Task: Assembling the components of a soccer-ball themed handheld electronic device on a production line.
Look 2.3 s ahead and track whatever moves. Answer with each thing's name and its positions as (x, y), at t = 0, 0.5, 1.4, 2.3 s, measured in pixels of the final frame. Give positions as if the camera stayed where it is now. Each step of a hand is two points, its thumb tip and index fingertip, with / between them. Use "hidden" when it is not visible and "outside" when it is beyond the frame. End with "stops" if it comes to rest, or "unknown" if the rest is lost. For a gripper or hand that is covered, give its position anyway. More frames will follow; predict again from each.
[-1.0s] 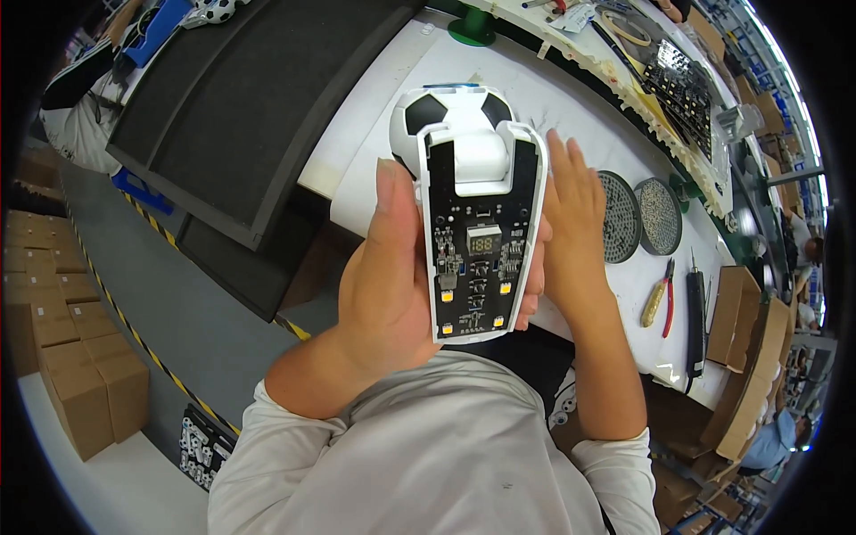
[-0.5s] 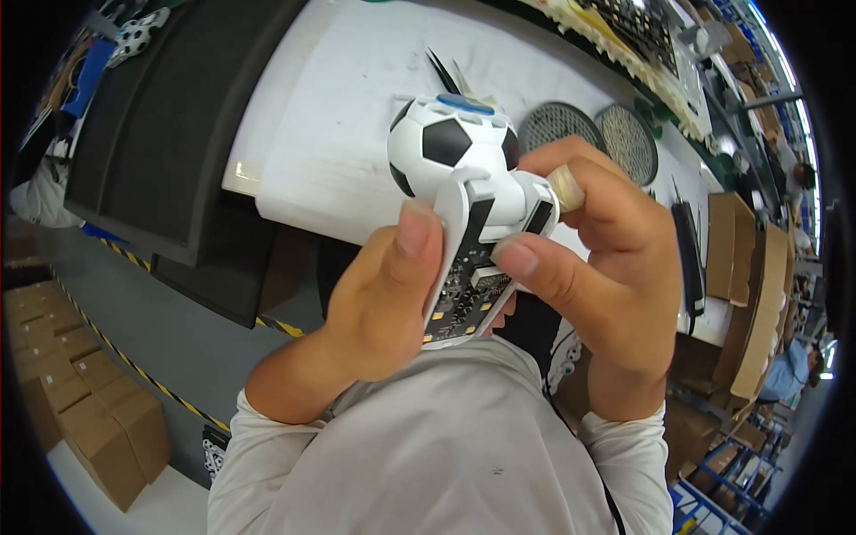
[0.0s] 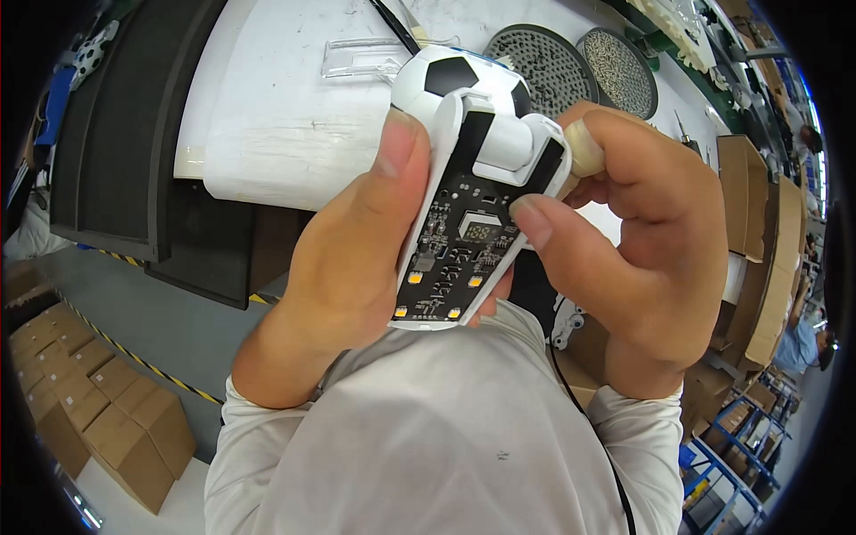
soccer-ball themed handheld device: (471, 190) (480, 186) (444, 170) (306, 111)
left hand: (352, 115)/(515, 160) (377, 124)/(522, 156) (364, 126)/(495, 175) (351, 147)/(386, 114)
right hand: (534, 227)/(542, 184) (524, 217)/(535, 184) (559, 157)/(552, 166) outside

